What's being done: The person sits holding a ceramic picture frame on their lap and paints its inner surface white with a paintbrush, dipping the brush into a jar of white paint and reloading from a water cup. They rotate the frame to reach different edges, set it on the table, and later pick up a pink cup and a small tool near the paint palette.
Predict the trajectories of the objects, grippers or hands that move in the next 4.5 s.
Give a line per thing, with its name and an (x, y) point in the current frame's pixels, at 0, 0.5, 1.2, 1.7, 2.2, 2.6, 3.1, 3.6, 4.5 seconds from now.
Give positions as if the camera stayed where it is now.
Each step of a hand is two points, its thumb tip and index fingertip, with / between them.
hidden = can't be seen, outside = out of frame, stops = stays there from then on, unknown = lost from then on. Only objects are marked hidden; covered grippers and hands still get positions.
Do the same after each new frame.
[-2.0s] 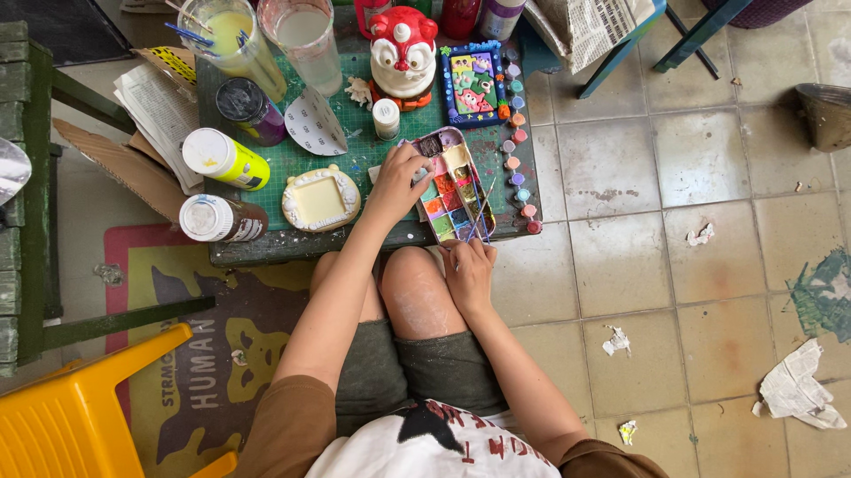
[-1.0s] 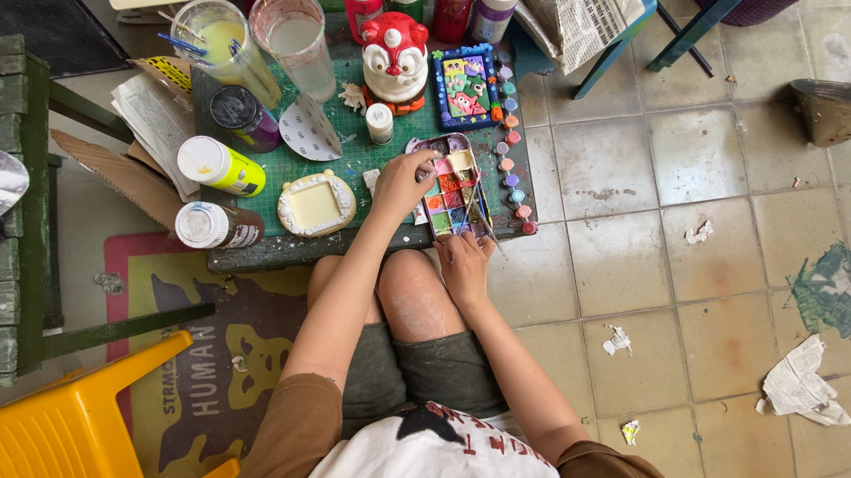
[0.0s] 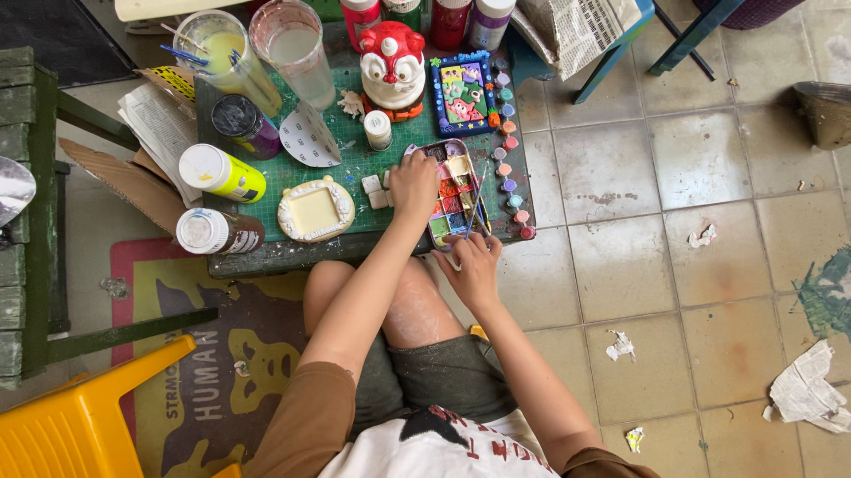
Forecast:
thin blue-handled paintbrush: (476, 206) (476, 206) (476, 206) (476, 206) (476, 206) (474, 220) (472, 220) (255, 259) outside
left hand: (436, 169)/(432, 168) (437, 160)/(437, 159) (435, 170)/(427, 167) (435, 182)/(428, 177) (396, 185)/(390, 182) (402, 236)/(406, 223) (379, 266)/(380, 241) (203, 322)/(202, 301) outside
right hand: (434, 254)/(446, 248) (437, 250)/(445, 253) (438, 250)/(451, 257) (436, 252)/(449, 256) (441, 246)/(450, 247) (447, 251)/(457, 244) (459, 230)/(474, 255) (310, 279)/(332, 287) outside

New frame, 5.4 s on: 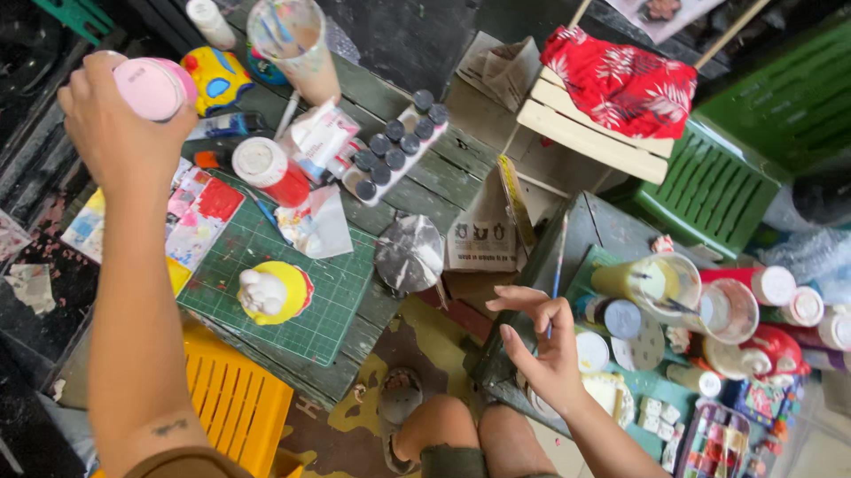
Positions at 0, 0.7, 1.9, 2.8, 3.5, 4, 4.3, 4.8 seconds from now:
thin blue-handled paintbrush: (557, 272) outside outside (712, 439) outside outside outside (661, 472)
pink paint jar: (162, 93) outside outside (615, 406) (641, 439) (633, 431) (624, 439) (612, 428)
pink jar lid: (148, 88) outside outside (675, 474) outside stops
left hand: (185, 116)/(131, 73) outside outside (640, 424)/(622, 386) (665, 454)/(652, 419) (655, 446)/(642, 412) (645, 455)/(632, 419) (633, 442)/(620, 411)
right hand: (505, 332)/(537, 327) outside outside (638, 463)/(675, 462) outside outside outside outside

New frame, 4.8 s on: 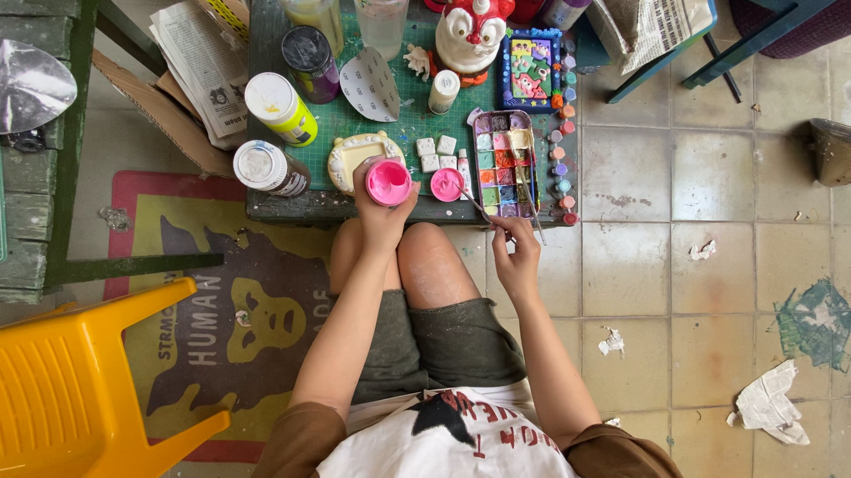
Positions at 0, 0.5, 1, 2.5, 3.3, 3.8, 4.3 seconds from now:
thin blue-handled paintbrush: (481, 211) (470, 208) (476, 210) (468, 205) (469, 204) (464, 211) (464, 210)
left hand: (417, 187)/(382, 161) (412, 184)/(375, 160) (413, 183)/(376, 160) (422, 189)/(404, 166) stops
right hand: (498, 227)/(494, 218) (494, 223)/(486, 214) (502, 228)/(495, 218) (488, 218)/(480, 209) (489, 217)/(481, 208) (482, 217)/(471, 210) (477, 217)/(469, 210)

